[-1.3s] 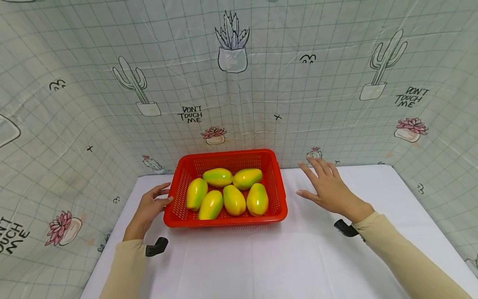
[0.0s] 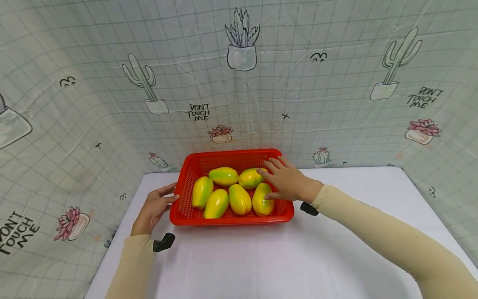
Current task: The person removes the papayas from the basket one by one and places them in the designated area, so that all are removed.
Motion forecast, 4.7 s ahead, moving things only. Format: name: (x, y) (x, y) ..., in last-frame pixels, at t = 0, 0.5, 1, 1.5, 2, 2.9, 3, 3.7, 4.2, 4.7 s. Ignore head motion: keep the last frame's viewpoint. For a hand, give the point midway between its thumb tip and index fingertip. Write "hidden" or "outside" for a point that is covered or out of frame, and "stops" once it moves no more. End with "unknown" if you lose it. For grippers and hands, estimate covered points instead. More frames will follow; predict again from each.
yellow-green papaya: (263, 199) (263, 199) (262, 202) (262, 202) (263, 202) (271, 183) (275, 182) (313, 182) (322, 187) (321, 189)
right hand: (263, 184) (259, 193) (258, 197) (260, 200) (260, 203) (268, 189) (272, 188) (309, 185) (318, 189) (318, 190)

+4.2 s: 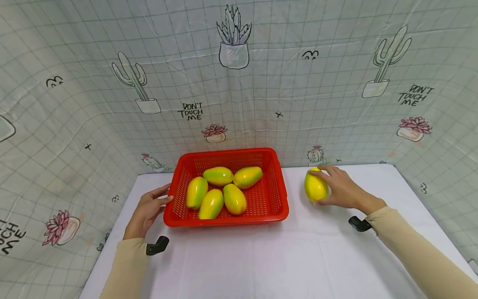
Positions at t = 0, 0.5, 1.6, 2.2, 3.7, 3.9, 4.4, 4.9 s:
right hand: (312, 187) (312, 188) (310, 188) (311, 188) (319, 188) (321, 188) (322, 181) (304, 171)

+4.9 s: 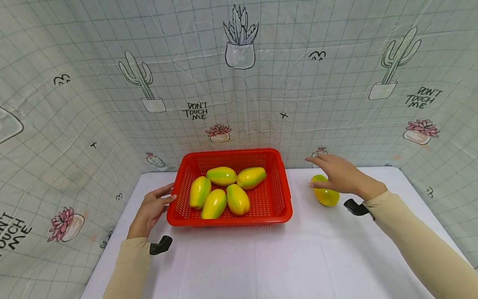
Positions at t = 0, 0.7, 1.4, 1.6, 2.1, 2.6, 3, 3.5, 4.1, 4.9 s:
yellow-green papaya: (238, 200) (238, 200) (238, 200) (238, 200) (238, 200) (238, 201) (239, 201) (246, 196) (277, 177) (322, 177)
right hand: (308, 173) (273, 177) (246, 188) (242, 190) (237, 196) (237, 200) (239, 203) (246, 196) (275, 179) (321, 179)

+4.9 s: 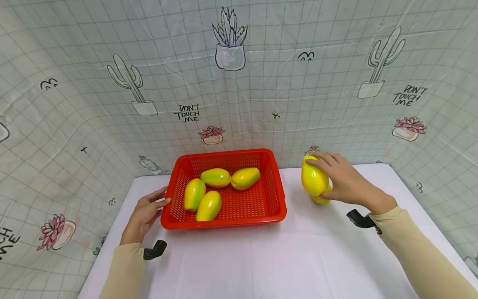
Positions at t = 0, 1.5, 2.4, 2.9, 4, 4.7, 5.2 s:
yellow-green papaya: (314, 176) (347, 187) (343, 190) (341, 191) hidden (341, 190) (341, 189)
right hand: (313, 177) (345, 187) (341, 190) (338, 191) unknown

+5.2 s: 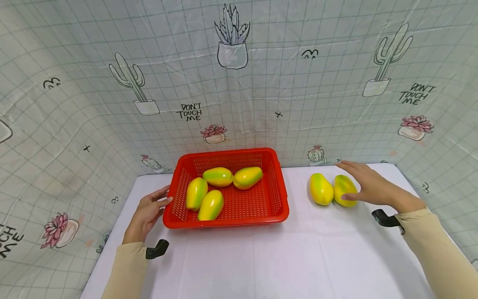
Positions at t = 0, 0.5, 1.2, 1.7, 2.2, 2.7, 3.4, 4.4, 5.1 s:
right hand: (337, 181) (322, 177) (286, 173) (266, 173) (254, 173) (244, 172) (244, 176) (244, 184) (245, 186)

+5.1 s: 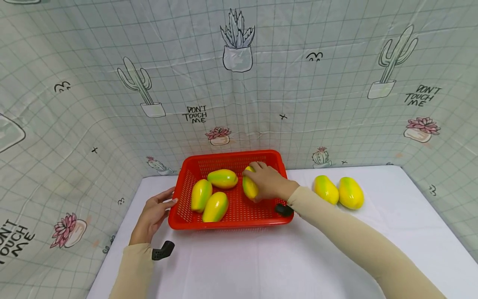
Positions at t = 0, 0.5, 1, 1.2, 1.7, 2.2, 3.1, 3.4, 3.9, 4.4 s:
yellow-green papaya: (252, 183) (263, 177) (286, 176) (299, 176) (336, 181) (365, 188) (384, 195) (382, 196) (378, 196) (377, 194)
right hand: (249, 188) (260, 182) (283, 182) (295, 181) (330, 186) (359, 191) (380, 197) (377, 197) (375, 195) (374, 193)

